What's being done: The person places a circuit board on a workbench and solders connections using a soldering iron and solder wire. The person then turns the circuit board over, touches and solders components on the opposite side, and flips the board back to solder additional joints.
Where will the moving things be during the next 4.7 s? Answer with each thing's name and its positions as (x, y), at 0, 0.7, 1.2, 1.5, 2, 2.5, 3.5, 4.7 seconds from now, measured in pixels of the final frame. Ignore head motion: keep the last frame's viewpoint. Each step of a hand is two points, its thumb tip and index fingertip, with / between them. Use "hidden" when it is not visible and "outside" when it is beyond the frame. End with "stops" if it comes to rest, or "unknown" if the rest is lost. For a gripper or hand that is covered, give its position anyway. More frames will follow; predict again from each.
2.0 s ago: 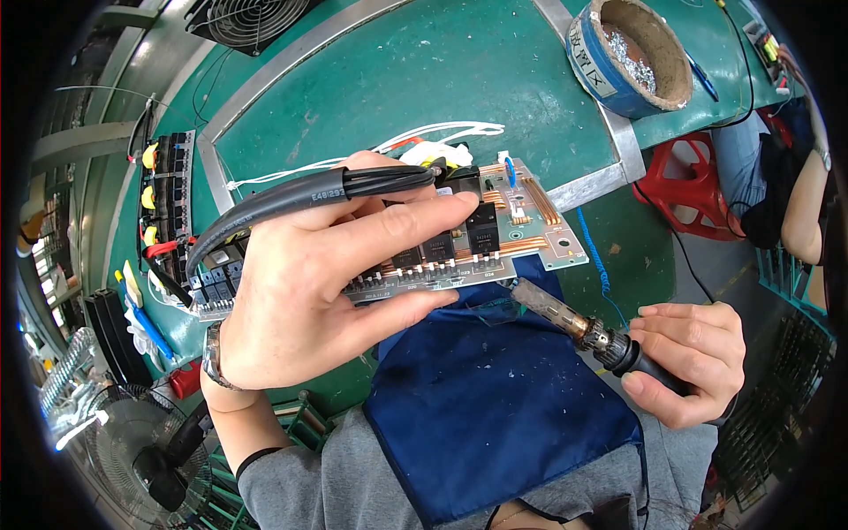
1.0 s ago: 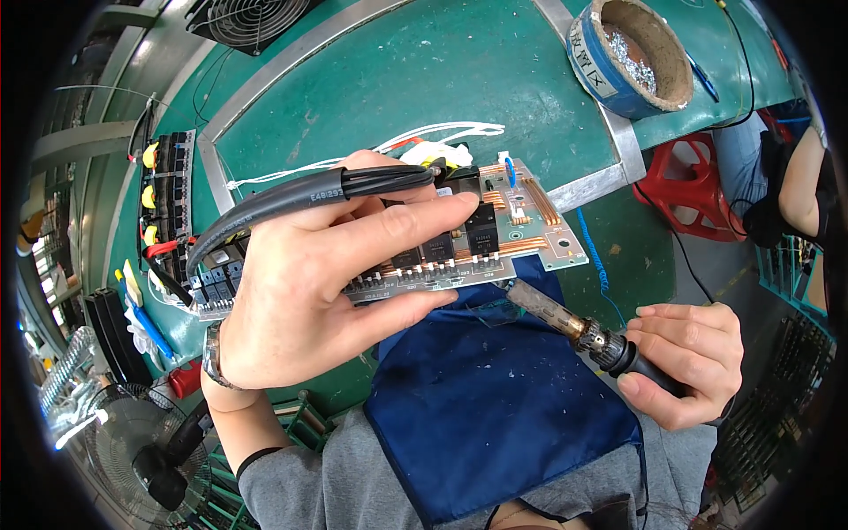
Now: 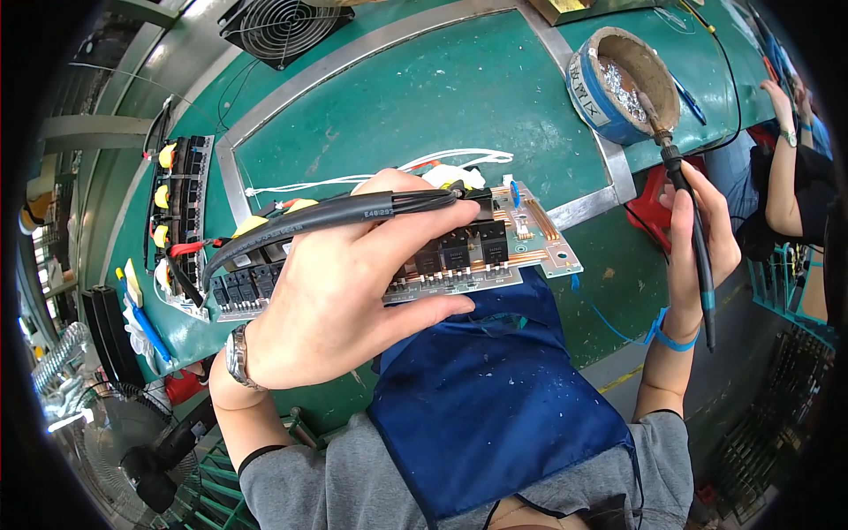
green circuit board with black cables: (395, 250) (387, 258) (372, 256) (338, 251) (325, 252) (348, 250) (380, 255) (342, 234)
soldering iron: (682, 192) (602, 210) (599, 199) (606, 192) (627, 182) (619, 197) (616, 193) (704, 287)
left hand: (455, 314)/(470, 207) (425, 331)/(433, 225) (233, 290)/(270, 229) (201, 255)/(252, 206) (159, 261)/(210, 211) (258, 300)/(239, 276) (237, 338)/(211, 310) (331, 296)/(327, 218)
right hand: (678, 193)/(685, 164) (565, 286)/(597, 217) (572, 280)/(599, 210) (594, 265)/(609, 203) (624, 259)/(633, 198) (612, 267)/(628, 202) (611, 279)/(625, 201) (709, 389)/(739, 299)

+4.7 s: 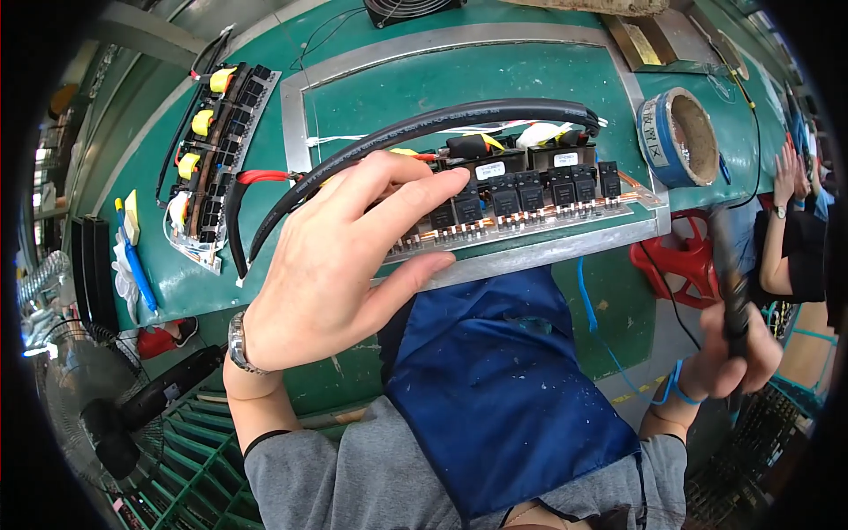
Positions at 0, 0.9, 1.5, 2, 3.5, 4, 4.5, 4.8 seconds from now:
soldering iron: (733, 305) (580, 323) (589, 322) stops
left hand: (423, 263)/(458, 177) (437, 276)/(459, 188) (445, 277)/(461, 190) (446, 281)/(463, 187) (443, 280)/(462, 191) stops
right hand: (733, 382)/(755, 317) (591, 353)/(593, 345) (602, 346)/(600, 341) stops

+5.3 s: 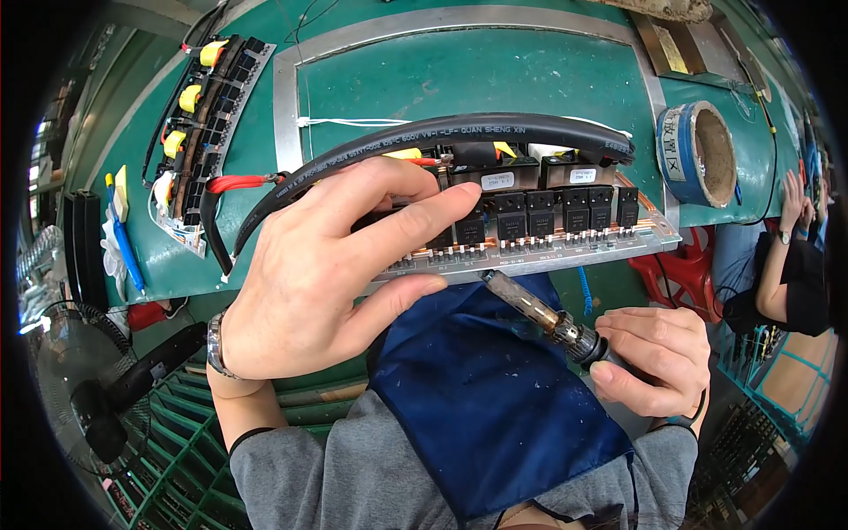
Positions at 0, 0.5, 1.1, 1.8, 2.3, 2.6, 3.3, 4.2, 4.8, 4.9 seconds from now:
green circuit board with black cables: (478, 208) (479, 208) (485, 205) (473, 204) (465, 205) (469, 206) (452, 183) (477, 198) stops
soldering iron: (580, 342) (589, 341) (672, 351) (729, 241) (696, 207) (696, 200) (696, 189) (689, 183) (690, 204) (691, 209)
solder wire: hidden hidden hidden hidden hidden hidden hidden (304, 55) (236, 115) (222, 125)
left hand: (428, 291)/(462, 190) (429, 288)/(465, 193) (434, 284)/(476, 188) (432, 290)/(458, 191) (422, 286)/(447, 165) (392, 363)/(333, 221) (280, 241)/(271, 236) (278, 87)/(289, 58) (255, 151)/(268, 144) (217, 148)/(232, 139)
right hand: (593, 368)/(592, 366) (598, 365)/(598, 363) (655, 406)/(678, 380) (735, 254)/(733, 225) (663, 241)/(694, 194) (666, 241)/(694, 193) (667, 205)/(697, 173) (687, 198)/(692, 172) (688, 227)/(704, 202) (684, 229)/(702, 204)

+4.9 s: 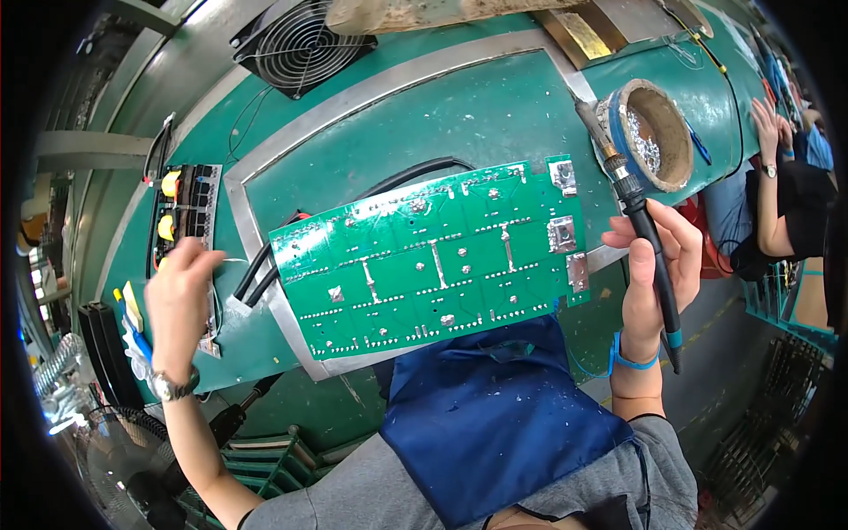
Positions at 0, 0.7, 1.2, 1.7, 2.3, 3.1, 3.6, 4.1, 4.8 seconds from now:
soldering iron: (637, 212) (640, 220) (651, 229) (639, 243) (630, 236) (616, 242) (620, 259) (673, 241) (696, 230)
solder wire: (199, 252) (215, 260) (202, 260) (200, 259) (196, 252) (334, 214) (339, 205) (271, 237) (231, 253)
left hand: (201, 272)/(211, 262) (238, 318)/(235, 293) (235, 326)/(239, 311) (277, 315)/(276, 306) (268, 330)/(270, 320) (464, 231)/(474, 215) (472, 223)/(478, 201) (407, 242)/(409, 217) (331, 245)/(329, 233)
right hand: (632, 239)/(650, 201) (661, 260)/(662, 219) (678, 273)/(675, 226) (665, 289)/(669, 237) (664, 246)/(649, 225) (643, 249)/(633, 228) (646, 265)/(636, 246) (712, 269)/(694, 240) (730, 261)/(724, 227)

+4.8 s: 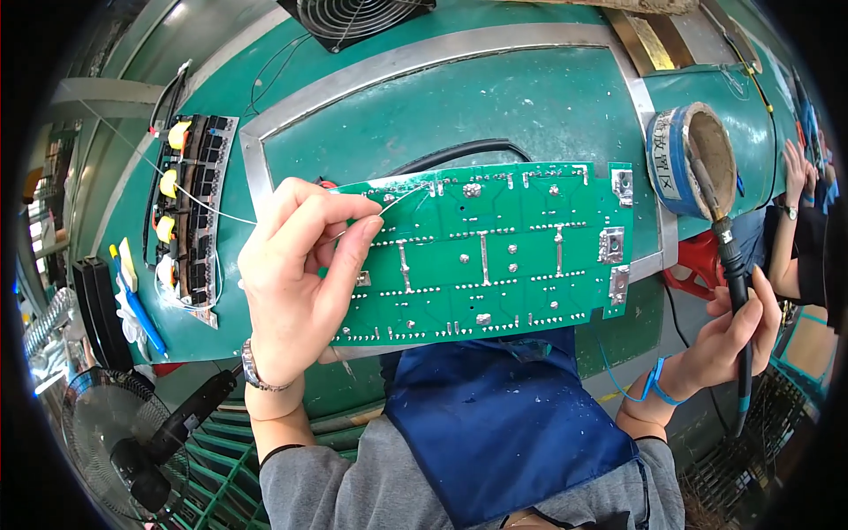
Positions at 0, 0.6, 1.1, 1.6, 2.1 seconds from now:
soldering iron: (731, 265) (613, 281) (583, 283) (579, 280) (596, 288)
solder wire: (245, 221) (242, 217) (280, 218) (286, 214) (272, 212)
left hand: (366, 222)/(366, 209) (359, 221)/(356, 207) (406, 213)/(420, 199) (428, 212)/(430, 194) (408, 208)/(413, 190)
right hand: (758, 303)/(756, 268) (621, 341)/(649, 300) (581, 335)/(588, 311) (579, 322)/(581, 304) (589, 338)/(598, 316)

